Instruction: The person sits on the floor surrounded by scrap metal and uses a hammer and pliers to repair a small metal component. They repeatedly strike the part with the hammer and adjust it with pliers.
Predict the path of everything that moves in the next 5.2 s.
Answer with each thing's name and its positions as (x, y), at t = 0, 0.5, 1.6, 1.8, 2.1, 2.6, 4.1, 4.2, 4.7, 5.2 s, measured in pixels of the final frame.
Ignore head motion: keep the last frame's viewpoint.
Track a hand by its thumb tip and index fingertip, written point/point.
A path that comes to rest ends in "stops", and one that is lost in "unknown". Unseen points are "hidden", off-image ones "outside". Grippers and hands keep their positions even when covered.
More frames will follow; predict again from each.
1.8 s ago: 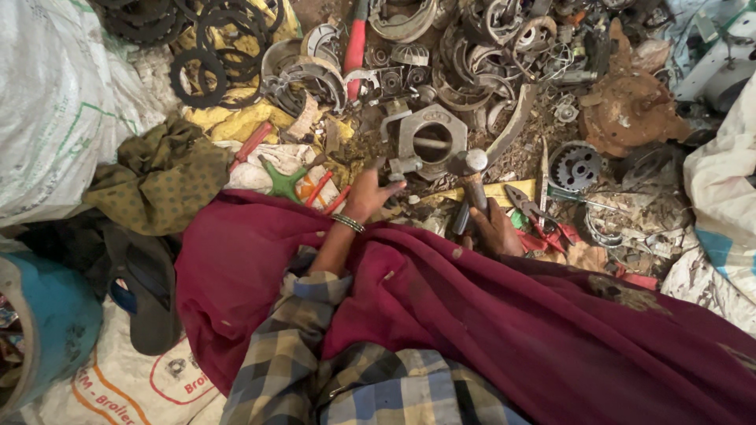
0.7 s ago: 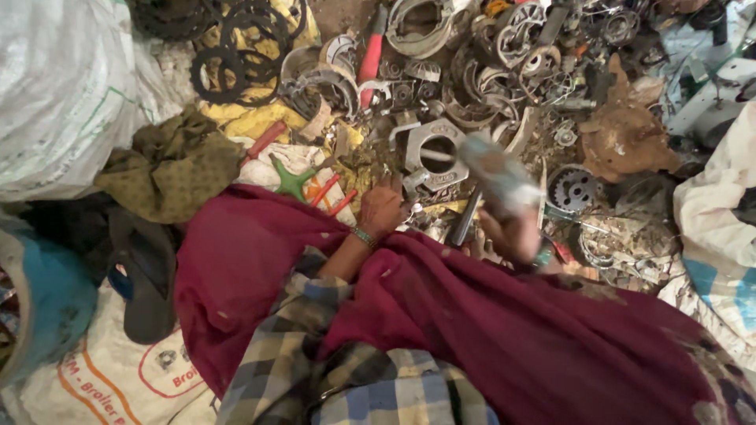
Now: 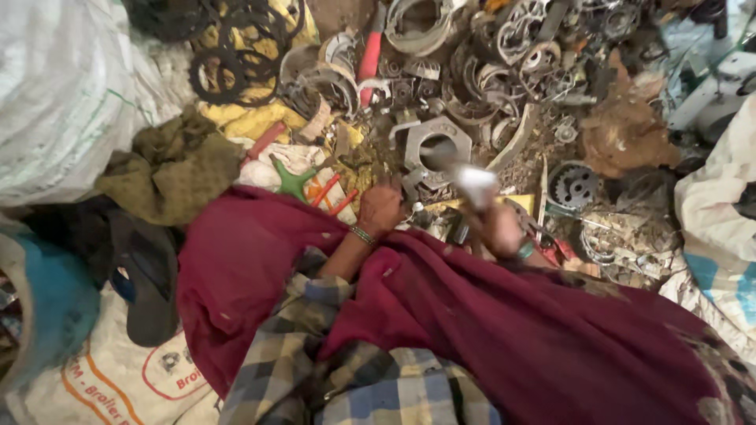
hammer with wooden handle: (468, 183) (644, 185) (487, 189) (501, 204) (517, 203) (527, 192) stops
small cast metal component: (411, 183) (410, 185) (407, 179) (411, 180) (419, 185) (441, 199) (486, 172) (471, 185) (481, 181) (471, 192)
small dark metal pin: hidden hidden hidden hidden hidden hidden (378, 169) (380, 170) (394, 177) hidden
left hand: (410, 205)/(396, 183) (412, 206)/(394, 178) (415, 192)/(397, 189) (414, 189)/(412, 183) (416, 201)/(413, 183) (428, 217)/(429, 187) (392, 162)/(392, 159) (393, 162)/(393, 160) (410, 172)/(407, 166) (453, 206)/(441, 186)
right hand: (468, 211)/(476, 207) (508, 191)/(514, 178) (487, 225)/(492, 224) (500, 236)/(500, 244) (521, 231)/(512, 244) (482, 197)/(472, 187) (492, 180)/(498, 164) (487, 187)/(489, 168) (489, 181)/(491, 175) (489, 193)/(478, 207)

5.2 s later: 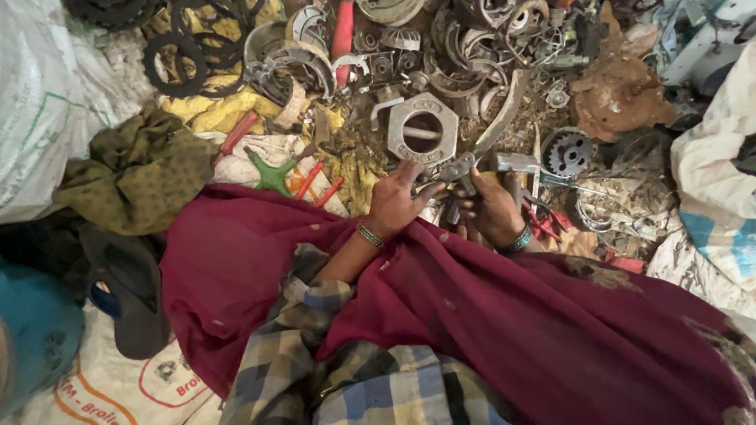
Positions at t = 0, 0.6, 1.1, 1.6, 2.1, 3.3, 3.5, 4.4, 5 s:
small cast metal component: (458, 170) (454, 174) (452, 178) (458, 193) (462, 219) stops
left hand: (441, 187)/(426, 167) (441, 188)/(439, 174) (445, 190)/(437, 178) (439, 202)/(438, 180) (443, 231)/(461, 206) (456, 235)/(479, 203) (457, 233)/(481, 205) (466, 239)/(478, 196) (474, 240)/(472, 196)
right hand: (477, 169)/(466, 185) (473, 177)/(460, 189) (472, 179)/(457, 187) (471, 203)/(460, 181) (471, 225)/(457, 201) (476, 224)/(460, 204) (475, 224)/(458, 205) (477, 221)/(459, 205) (480, 217)/(459, 202)

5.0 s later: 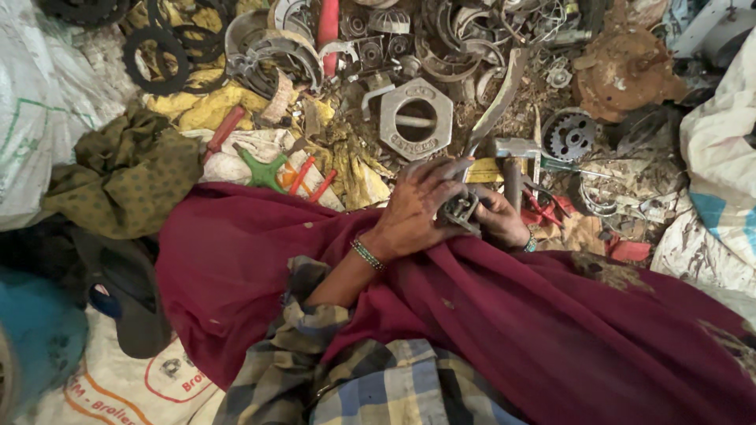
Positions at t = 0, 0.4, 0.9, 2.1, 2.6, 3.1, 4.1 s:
small cast metal component: (461, 208) (466, 205) (462, 203) (466, 182) (479, 167) (499, 164) (479, 175)
small dark metal pin: hidden hidden hidden hidden (445, 189) (419, 184) hidden
left hand: (470, 232)/(466, 187) (471, 229)/(476, 187) (480, 230)/(472, 189) (438, 195)/(439, 181) (434, 197)/(432, 186) (432, 185)/(425, 172) (347, 5)/outside
right hand: (477, 207)/(456, 191) (484, 205)/(462, 195) (482, 204)/(461, 188) (478, 190)/(466, 172) (502, 172)/(485, 160) (521, 176)/(494, 168) (488, 178)/(476, 183)

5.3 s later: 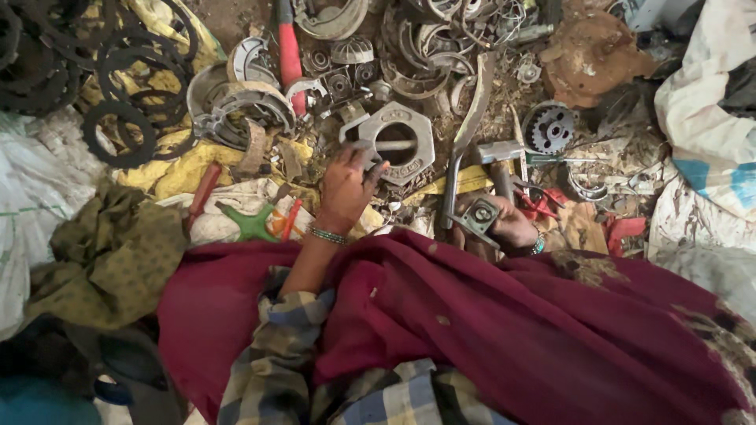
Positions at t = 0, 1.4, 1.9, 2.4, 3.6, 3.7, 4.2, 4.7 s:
hammer with wooden handle: (500, 165) (500, 165) (500, 165) (500, 165) (500, 165) (486, 165) (488, 169) (430, 196)
small cast metal component: (478, 217) (457, 205) (464, 217) (454, 200) (361, 188) stops
left hand: (385, 165)/(373, 148) (447, 226)/(451, 187) (452, 236)/(466, 209) (454, 232)/(450, 175) (369, 194)/(357, 181) (369, 195)/(356, 180) (370, 195)/(352, 178) (375, 203)/(350, 183)
right hand: (492, 226)/(466, 210) (473, 205)/(457, 189) (486, 218)/(463, 200) (466, 205)/(462, 184) (478, 205)/(489, 178) (479, 205)/(492, 176) (482, 202)/(495, 198) (442, 210)/(443, 194)

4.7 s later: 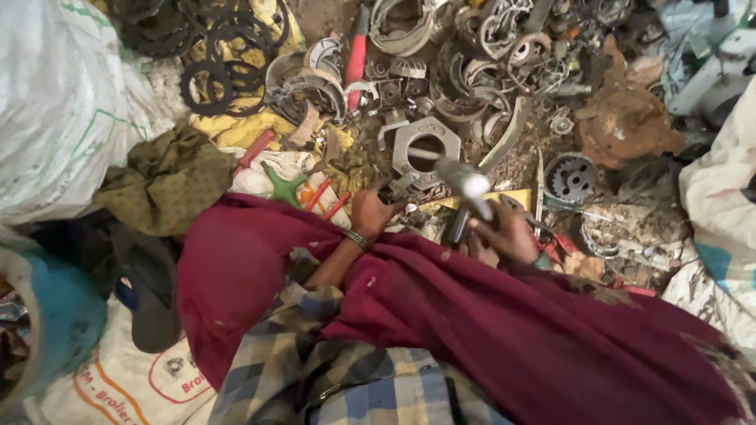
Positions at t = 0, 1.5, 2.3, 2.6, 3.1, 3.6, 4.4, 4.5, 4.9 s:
hammer with wooden handle: (470, 191) (564, 164) (433, 175) (520, 142) (478, 155) (442, 180) (546, 155) (563, 190) (454, 172)
left hand: (410, 202)/(391, 179) (414, 198)/(393, 184) (414, 194)/(395, 178) (412, 190)/(400, 190) (415, 191)/(400, 191) (406, 179)/(386, 196) (401, 182)/(392, 195) (401, 181)/(392, 194) (394, 178)/(386, 194)
right hand: (472, 221)/(475, 208) (524, 191)/(511, 179) (459, 193)/(472, 181) (511, 185)/(504, 175) (487, 183)/(495, 179) (461, 208)/(462, 197) (527, 193)/(517, 187) (517, 205)/(510, 193) (468, 225)/(463, 202)

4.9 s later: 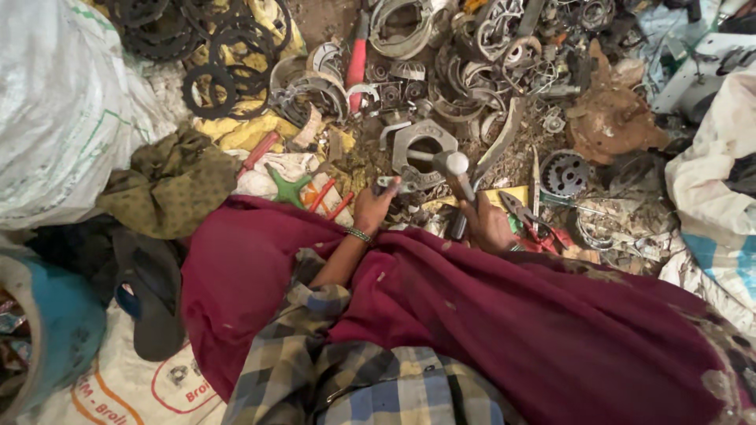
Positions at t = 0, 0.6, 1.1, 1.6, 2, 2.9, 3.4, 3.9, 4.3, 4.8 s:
hammer with wooden handle: (456, 174) (462, 184) (464, 185) (465, 187) (460, 190) (460, 188) (460, 189) (460, 190) (460, 191) (475, 192)
small cast metal component: (398, 184) (385, 168) (383, 155) (383, 146) (369, 150) (378, 156) (373, 154) (374, 156) (384, 156) (423, 131)
left hand: (395, 182)/(387, 199) (393, 181)/(376, 183) (396, 168)/(392, 136) (391, 154)/(384, 133) (362, 148)/(368, 132) (367, 148)/(370, 132) (363, 148)/(370, 141) (365, 150)/(374, 140) (373, 149)/(380, 131) (404, 124)/(416, 104)
right hand: (468, 227)/(463, 205) (467, 211)/(474, 215) (468, 212)/(477, 210) (469, 214)/(476, 212) (465, 216)/(476, 212) (467, 214)/(476, 211) (467, 214)/(476, 212) (467, 215)/(476, 211) (465, 218)/(475, 212) (470, 182)/(499, 141)

